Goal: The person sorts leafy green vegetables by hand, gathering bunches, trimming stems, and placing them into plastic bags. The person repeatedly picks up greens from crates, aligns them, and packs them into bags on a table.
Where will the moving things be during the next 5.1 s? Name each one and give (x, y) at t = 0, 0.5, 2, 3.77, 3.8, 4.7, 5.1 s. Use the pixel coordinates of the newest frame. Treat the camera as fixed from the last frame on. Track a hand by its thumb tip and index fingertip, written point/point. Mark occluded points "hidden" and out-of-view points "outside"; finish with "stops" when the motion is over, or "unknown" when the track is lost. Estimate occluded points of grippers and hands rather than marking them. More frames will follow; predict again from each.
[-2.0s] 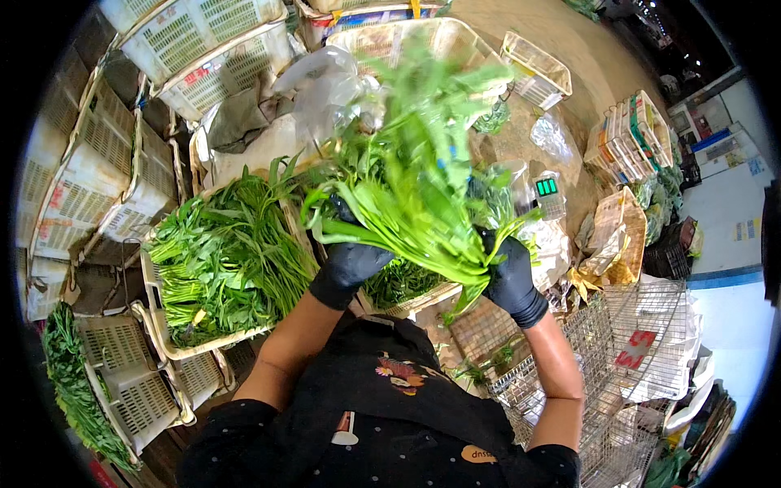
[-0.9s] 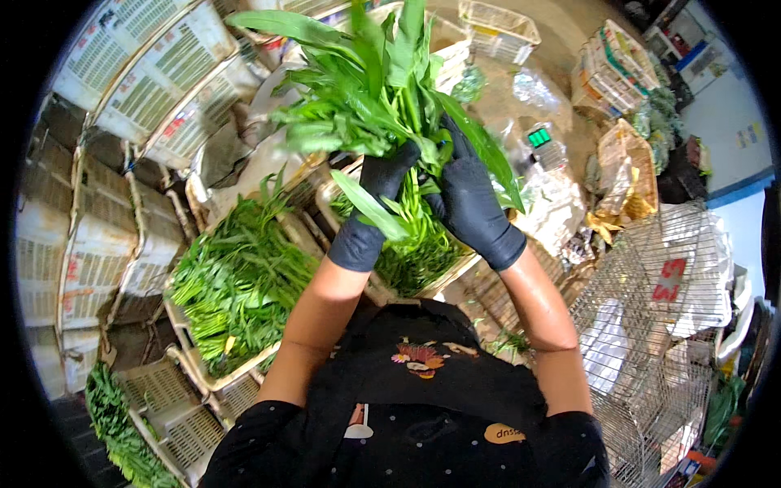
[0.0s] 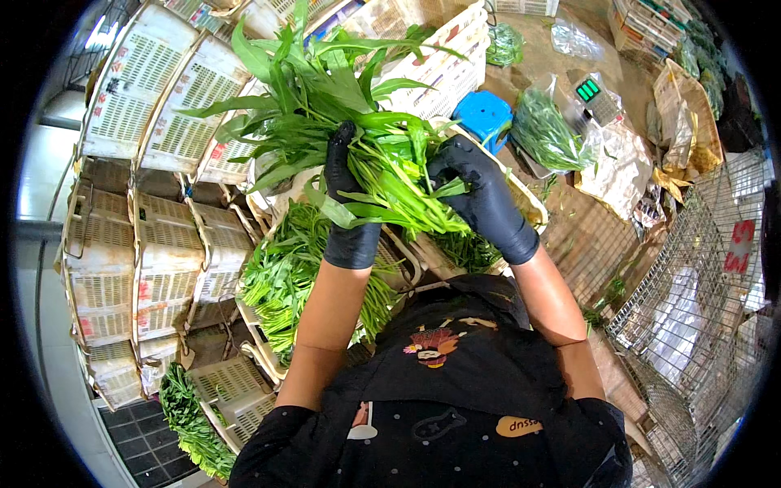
bunch of water spinach: (360, 146) (359, 150) (321, 137) (455, 147) (455, 152) (446, 237) (445, 221)
left hand: (334, 130)/(365, 114) (335, 136)/(361, 112) (288, 143)/(300, 117) (425, 247)/(406, 212) (419, 272)/(410, 241) (430, 229)/(439, 222) (423, 233)/(430, 225)
right hand: (436, 197)/(437, 171) (437, 218)/(430, 198) (431, 182)/(432, 166) (468, 147)/(467, 134) (471, 146)/(468, 134) (536, 225)/(532, 217) (462, 268)/(464, 242)

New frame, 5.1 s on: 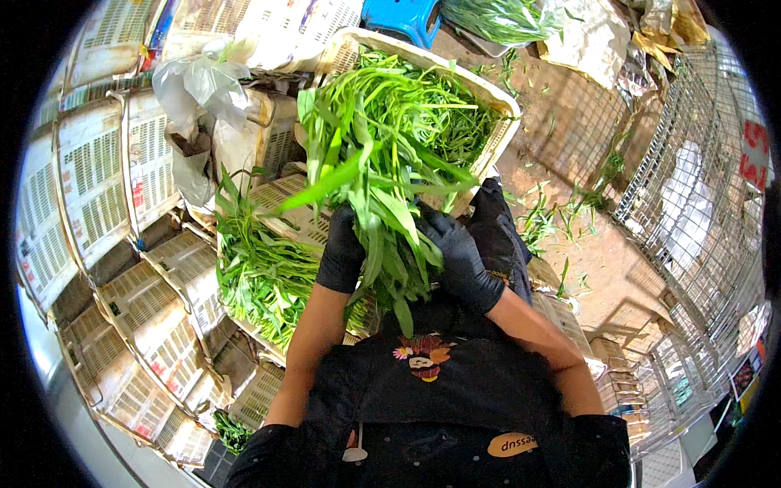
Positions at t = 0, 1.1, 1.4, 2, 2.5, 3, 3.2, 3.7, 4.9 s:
bunch of water spinach: (378, 189) (407, 191) (387, 192) (406, 193) (350, 186) (279, 402) (318, 431) (352, 414) (349, 267)
left hand: (358, 211)/(363, 194) (376, 309)/(364, 237) (328, 202)/(365, 187) (399, 186)/(398, 175) (282, 166)/(309, 140) (255, 414)/(253, 399) (307, 448)/(306, 439) (353, 424)/(357, 423) (347, 238)/(335, 215)
right hand: (419, 253)/(412, 217) (421, 239)/(407, 187) (393, 274)/(376, 208) (418, 260)/(438, 196) (584, 263)/(592, 243) (433, 211)/(421, 198) (330, 279)/(323, 277) (304, 323)/(303, 321) (465, 202)/(468, 174)

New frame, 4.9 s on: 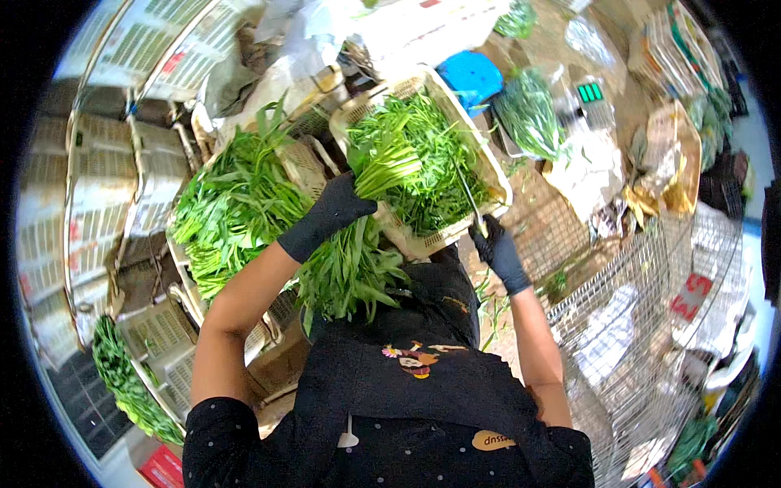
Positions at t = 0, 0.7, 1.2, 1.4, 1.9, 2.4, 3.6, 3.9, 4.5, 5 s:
bunch of water spinach: (356, 232) (465, 234) (491, 222) (468, 191) (283, 228) (141, 315) (620, 159) (640, 123) (545, 105) (560, 107)
knife with yellow handle: (473, 207) (503, 237) (541, 244) (516, 252) hidden hidden hidden hidden hidden hidden
left hand: (375, 206)/(370, 186) (427, 255)/(443, 235) (433, 259)/(461, 238) (399, 245)/(431, 225) (245, 178)/(254, 154) (123, 319)/(114, 279) (588, 174)/(603, 178) (552, 85)/(544, 69) (531, 61)/(529, 60) (544, 84)/(550, 73)
right hand: (469, 229)/(478, 213) (503, 257)/(507, 240) (535, 258)/(540, 239) (514, 270)/(515, 270) (504, 207)/(506, 193) (304, 164)/(303, 155) (581, 207)/(569, 199) (597, 143)/(597, 138) (537, 139)/(534, 136) (507, 113)/(510, 106)

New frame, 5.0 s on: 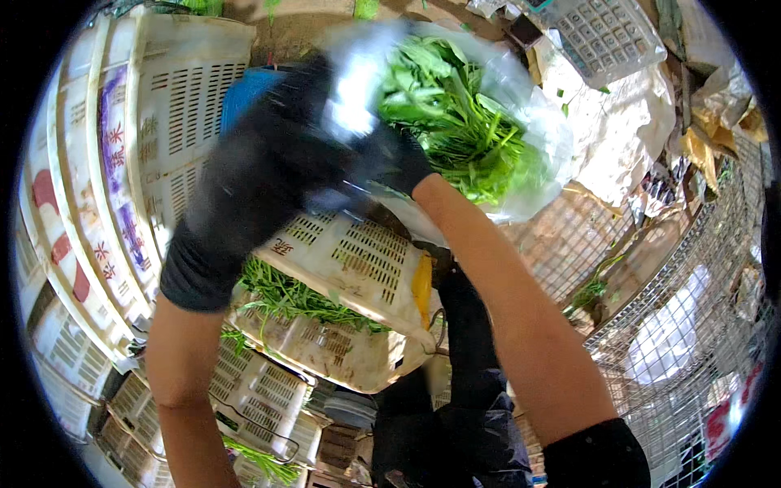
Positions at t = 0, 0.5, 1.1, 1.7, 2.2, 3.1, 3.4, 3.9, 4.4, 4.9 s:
bunch of water spinach: hidden hidden (236, 437) (236, 437) (256, 424) (257, 432) (248, 446) (249, 440) (203, 444) outside
knife with yellow handle: hidden hidden (226, 459) (234, 436) (241, 467) (263, 433) stops
clear plastic bag of greens: (451, 122) (417, 118) (422, 125) stops
left hand: (298, 141)/(291, 61) (250, 105)/(256, 53) (272, 477)/(267, 471) (241, 423)/(238, 420) (256, 464)/(246, 460) (291, 462)/(291, 449) (276, 470)/(276, 458) (280, 464)/(280, 452) (277, 474)/(277, 468) (268, 484)/(256, 471)
right hand: (362, 154)/(364, 124) (590, 233)/(581, 201) (318, 460)/(309, 446) (237, 438)/(234, 433) (276, 441)/(263, 421) (290, 452)/(283, 439) (270, 460)/(271, 447) (271, 456)/(270, 442) (232, 463)/(220, 445) outside

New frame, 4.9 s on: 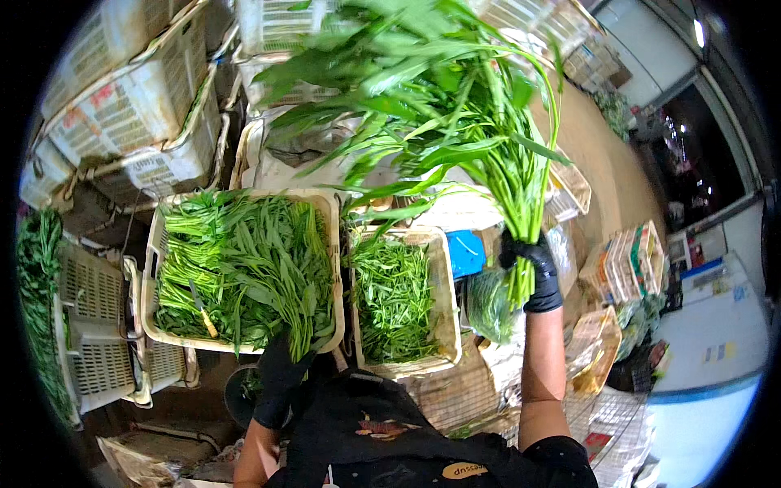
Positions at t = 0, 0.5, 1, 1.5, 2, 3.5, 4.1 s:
bunch of water spinach: (482, 134) (446, 270) (444, 253) (450, 261) (436, 250) (479, 274) (465, 268)
left hand: (317, 355)/(302, 331) (461, 335)/(465, 319) (444, 328)/(446, 317) (439, 336)/(444, 322) (425, 321)/(421, 308) (453, 339)/(452, 323) (439, 322)/(434, 301)
right hand: (519, 245)/(510, 225) (440, 369)/(435, 343) (516, 297)/(523, 281) (513, 290)/(526, 271) (417, 346)/(440, 312) (509, 334)/(500, 337) (430, 403)/(434, 380)

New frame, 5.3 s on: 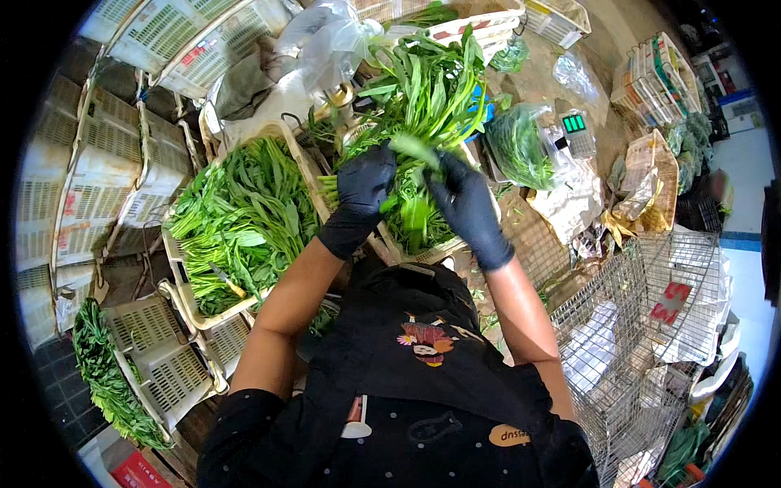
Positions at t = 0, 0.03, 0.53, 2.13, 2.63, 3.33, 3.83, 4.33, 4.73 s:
bunch of water spinach: (421, 116) (421, 113) (421, 125) (425, 127) (421, 114) (443, 96) (450, 114) (430, 105) (407, 112)
left hand: (387, 168)/(385, 152) (388, 166)/(387, 150) (382, 159)/(382, 147) (422, 205)/(409, 180) (422, 199)/(410, 174) (424, 183)/(413, 142) (429, 189)/(417, 151) (410, 185)/(401, 147) (384, 163)/(398, 150)
right hand: (423, 181)/(426, 161) (425, 166)/(433, 149) (391, 237)/(387, 213) (440, 192)/(444, 168) (440, 150)/(456, 102) (459, 149)/(467, 125) (482, 154)/(483, 125) (458, 148)/(455, 122) (442, 229)/(449, 196)

